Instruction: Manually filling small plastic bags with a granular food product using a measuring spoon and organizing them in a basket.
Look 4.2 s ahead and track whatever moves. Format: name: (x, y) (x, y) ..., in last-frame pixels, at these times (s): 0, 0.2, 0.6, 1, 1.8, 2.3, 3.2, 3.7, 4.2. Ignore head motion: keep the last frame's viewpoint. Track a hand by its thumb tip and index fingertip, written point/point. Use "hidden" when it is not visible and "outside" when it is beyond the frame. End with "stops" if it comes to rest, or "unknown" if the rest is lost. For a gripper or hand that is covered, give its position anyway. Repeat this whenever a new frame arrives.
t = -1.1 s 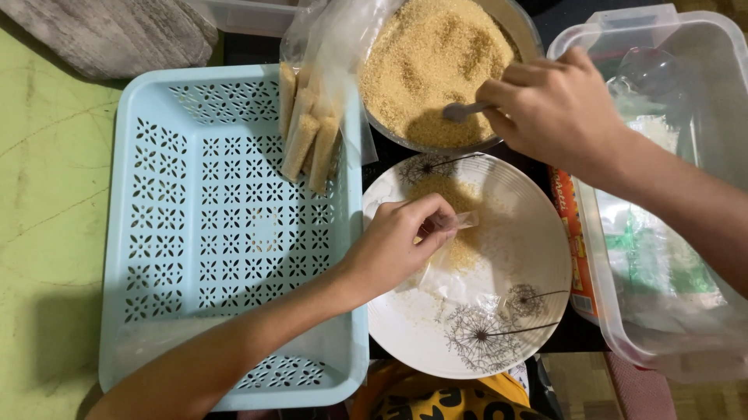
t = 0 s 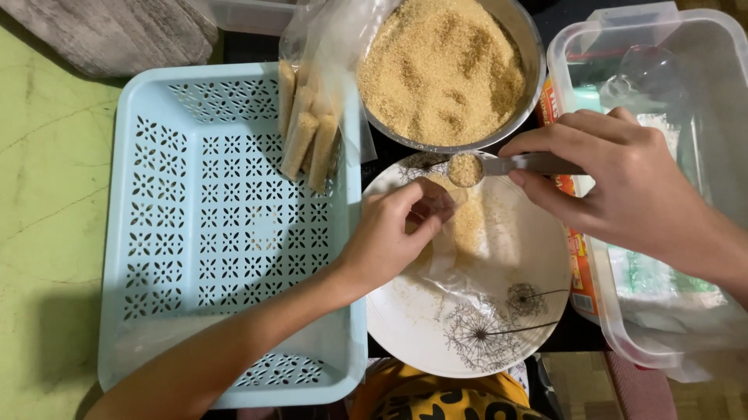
small gray measuring spoon: (489, 167) (486, 174) (488, 176) (488, 171) (490, 171) (472, 221) (476, 190) (486, 101) (456, 114)
small clear plastic bag: (449, 233) (451, 234) (450, 234) (451, 233) (453, 234) (456, 248) (451, 232) (452, 234) (451, 228)
left hand: (449, 218)/(454, 205) (455, 217)/(455, 204) (456, 220)/(457, 205) (455, 220)/(455, 203) (454, 217)/(447, 210) (449, 237)/(455, 221) (454, 236)/(453, 217) (457, 233)/(458, 225) (455, 231)/(457, 222)
right hand: (518, 171)/(505, 154) (513, 174)/(507, 159) (513, 171)/(510, 163) (516, 159)/(507, 162) (510, 172)/(512, 168) (486, 215)/(477, 205) (480, 213)/(476, 187) (497, 105)/(492, 84) (478, 111)/(467, 108)

